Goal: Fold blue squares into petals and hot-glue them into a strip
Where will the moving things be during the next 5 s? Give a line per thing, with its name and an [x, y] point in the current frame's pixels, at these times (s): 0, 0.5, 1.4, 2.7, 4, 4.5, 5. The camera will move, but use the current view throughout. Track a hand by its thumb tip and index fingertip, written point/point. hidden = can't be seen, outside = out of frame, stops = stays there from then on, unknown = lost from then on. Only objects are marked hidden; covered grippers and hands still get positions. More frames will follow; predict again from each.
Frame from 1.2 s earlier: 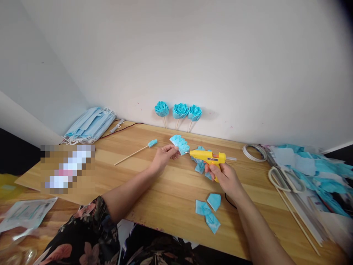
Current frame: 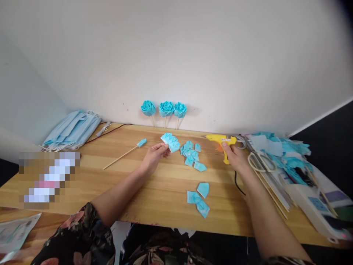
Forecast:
yellow hot glue gun: [222, 141] [223, 154] stops
strip of glued blue petals: [171, 142] [173, 144] [174, 144] [177, 148] [180, 147] [182, 149] [184, 135]
folded blue petal: [203, 190] [203, 190] [192, 152] [182, 157] hidden hidden hidden
left hand: [169, 145]/[169, 150] [171, 147]/[171, 152] [173, 148]/[173, 153] [175, 150]/[176, 156] [176, 153]/[177, 154] [168, 148]/[168, 150] [165, 146]/[165, 147]
right hand: [222, 144]/[219, 152] [217, 167]/[215, 168] [196, 149]/[199, 150] [187, 155]/[187, 142] [187, 155]/[185, 144] [196, 147]/[193, 139] [187, 137]/[185, 136]

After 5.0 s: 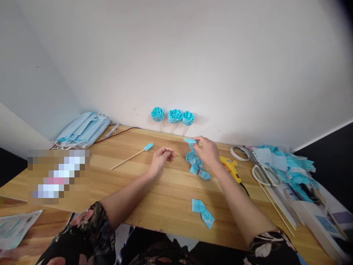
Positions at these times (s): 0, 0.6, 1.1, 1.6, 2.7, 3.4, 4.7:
strip of glued blue petals: [190, 142] [193, 153] [189, 157] [189, 157] [186, 153] [187, 153] [188, 157]
left hand: [172, 151]/[172, 152] [184, 158]/[185, 160] [185, 161]/[182, 162] [186, 160]/[182, 163] [186, 162]/[181, 163] [187, 163]/[182, 166] [188, 166]/[181, 168]
right hand: [194, 144]/[191, 143] [197, 150]/[195, 151] [192, 157]/[190, 161] [188, 163]/[188, 156] [193, 159]/[189, 150] [188, 165]/[187, 152] [186, 168]/[186, 159]

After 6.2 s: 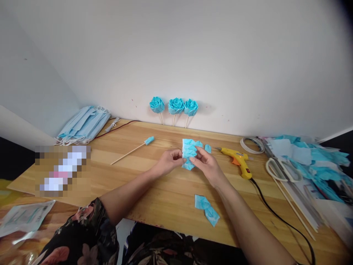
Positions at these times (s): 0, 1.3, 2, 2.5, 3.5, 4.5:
strip of glued blue petals: [189, 151] [190, 159] [187, 164] [189, 163] [188, 167] [187, 167]
right hand: [190, 159]/[189, 150] [191, 156]/[191, 156] [188, 159]/[192, 164] [191, 156]/[198, 164] [192, 155]/[190, 157] [193, 154]/[193, 161]

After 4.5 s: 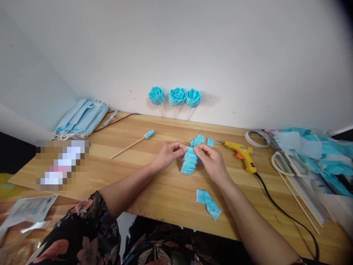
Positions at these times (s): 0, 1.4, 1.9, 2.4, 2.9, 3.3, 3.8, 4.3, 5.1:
strip of glued blue petals: [189, 161] [189, 160] [189, 165] [189, 157] [192, 158] [190, 152] [191, 155] [190, 152] [193, 149]
left hand: [189, 149]/[185, 154] [190, 149]/[186, 155] [193, 155]/[188, 158] [186, 146]/[183, 153] [190, 150]/[185, 154] [185, 144]/[184, 150] [190, 150]/[185, 155] stops

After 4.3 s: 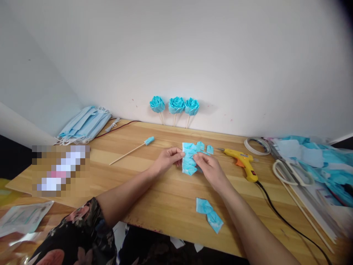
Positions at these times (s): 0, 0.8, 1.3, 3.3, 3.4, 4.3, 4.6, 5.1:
yellow hot glue gun: [243, 160] [243, 160] [243, 160] hidden [256, 152] [219, 156] [217, 161] [213, 161]
strip of glued blue petals: [189, 158] [191, 155] [191, 156] [183, 147] [182, 147] [179, 142] stops
left hand: [186, 153]/[182, 159] [187, 155]/[184, 159] [187, 156]/[184, 160] [182, 149]/[178, 155] [182, 149]/[178, 154] [180, 145]/[179, 150] stops

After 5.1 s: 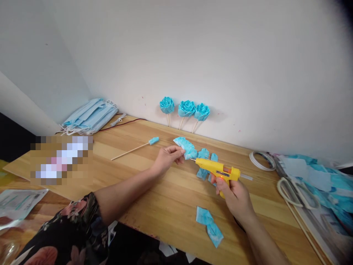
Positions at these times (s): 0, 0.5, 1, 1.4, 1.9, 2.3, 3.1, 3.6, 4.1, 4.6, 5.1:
yellow hot glue gun: [220, 171] [225, 170] [226, 169] [247, 162] [240, 167] stops
strip of glued blue petals: [186, 147] [187, 147] [187, 148] [188, 148] [188, 147] [190, 150] [189, 151] [191, 152] [191, 152] [191, 149] [193, 152]
folded blue petal: [203, 216] [203, 216] [203, 216] [203, 216] [203, 216] [203, 216] [199, 207] [200, 194] [198, 180] [194, 169] [194, 169]
left hand: [187, 150]/[184, 155] [187, 150]/[184, 155] [187, 150]/[184, 154] [186, 149]/[184, 154] [186, 150]/[183, 155] [188, 152]/[185, 156] [187, 153]/[185, 159] [189, 154]/[186, 160] [189, 154]/[187, 159] [191, 154]/[189, 159] [192, 156]/[191, 160]
right hand: [217, 177]/[214, 184] [221, 176]/[217, 182] [223, 176]/[219, 182] [242, 169]/[239, 171] [249, 172]/[248, 180] [208, 203]/[204, 204] [205, 208]/[202, 206] [203, 193]/[201, 192] [203, 182]/[200, 182] [198, 170]/[202, 164] [199, 170]/[205, 148]

